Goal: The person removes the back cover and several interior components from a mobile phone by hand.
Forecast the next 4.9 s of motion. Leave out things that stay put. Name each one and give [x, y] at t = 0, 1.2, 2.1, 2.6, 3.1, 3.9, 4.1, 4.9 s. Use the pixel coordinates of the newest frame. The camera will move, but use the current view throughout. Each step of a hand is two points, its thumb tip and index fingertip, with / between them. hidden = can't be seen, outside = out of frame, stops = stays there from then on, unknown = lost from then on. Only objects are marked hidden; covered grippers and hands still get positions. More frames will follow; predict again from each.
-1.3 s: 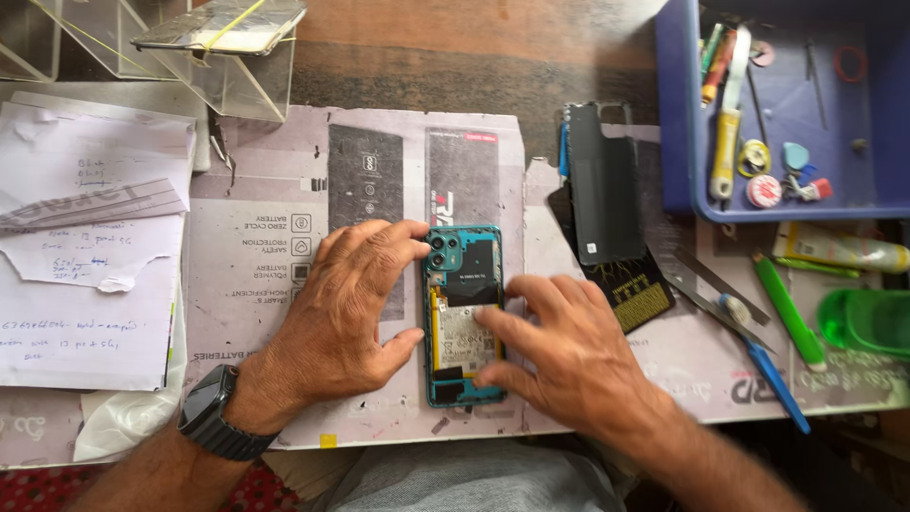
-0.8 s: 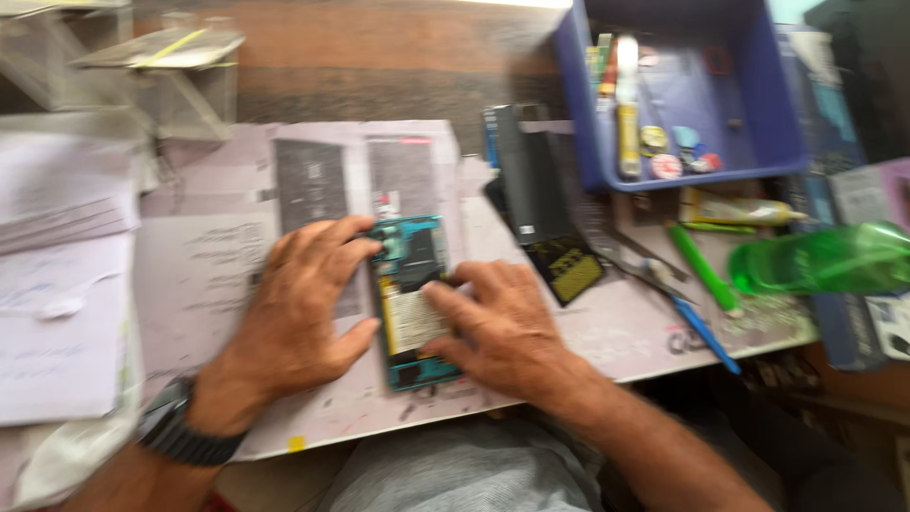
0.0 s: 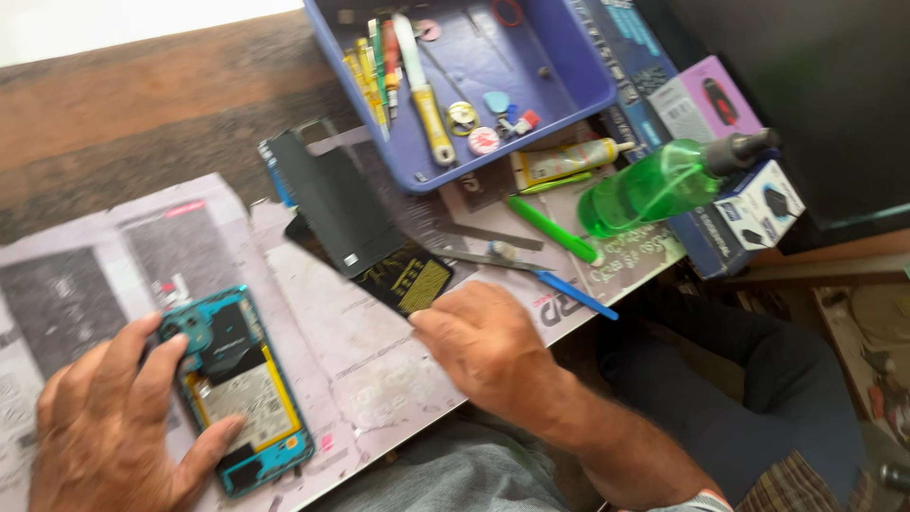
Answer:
black phone back cover: [336, 199] [336, 199] [336, 199] [336, 199] [321, 188] [353, 300] stops
thin lime-green tool: [555, 183] hidden hidden [532, 254] [464, 255] [374, 256] hidden hidden
blue-handled pry blade: [277, 178] [277, 178] [277, 178] [277, 178] [277, 178] [277, 178] [280, 167] [382, 245]
right hand: [417, 339]/[416, 320] [527, 190]/[526, 194] [529, 199]/[521, 186] [606, 228]/[591, 211] [314, 264]/[362, 229] [354, 275]/[372, 254] [265, 206]/[301, 177] [241, 90]/[260, 85]

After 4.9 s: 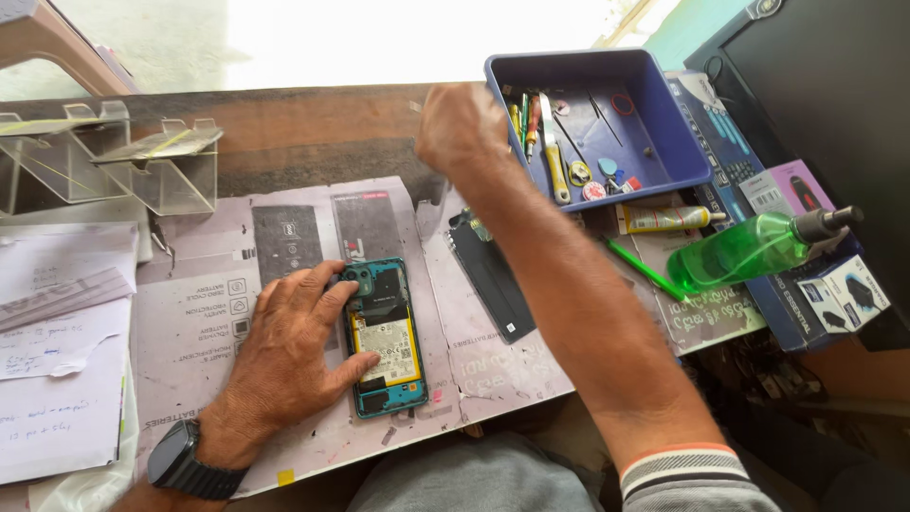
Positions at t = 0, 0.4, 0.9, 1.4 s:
blue-handled pry blade: [509, 248] [552, 287] [548, 283] [557, 292]
right hand: [439, 124]/[449, 123] [547, 250]/[554, 224] [553, 285]/[543, 268] [530, 286]/[539, 261]

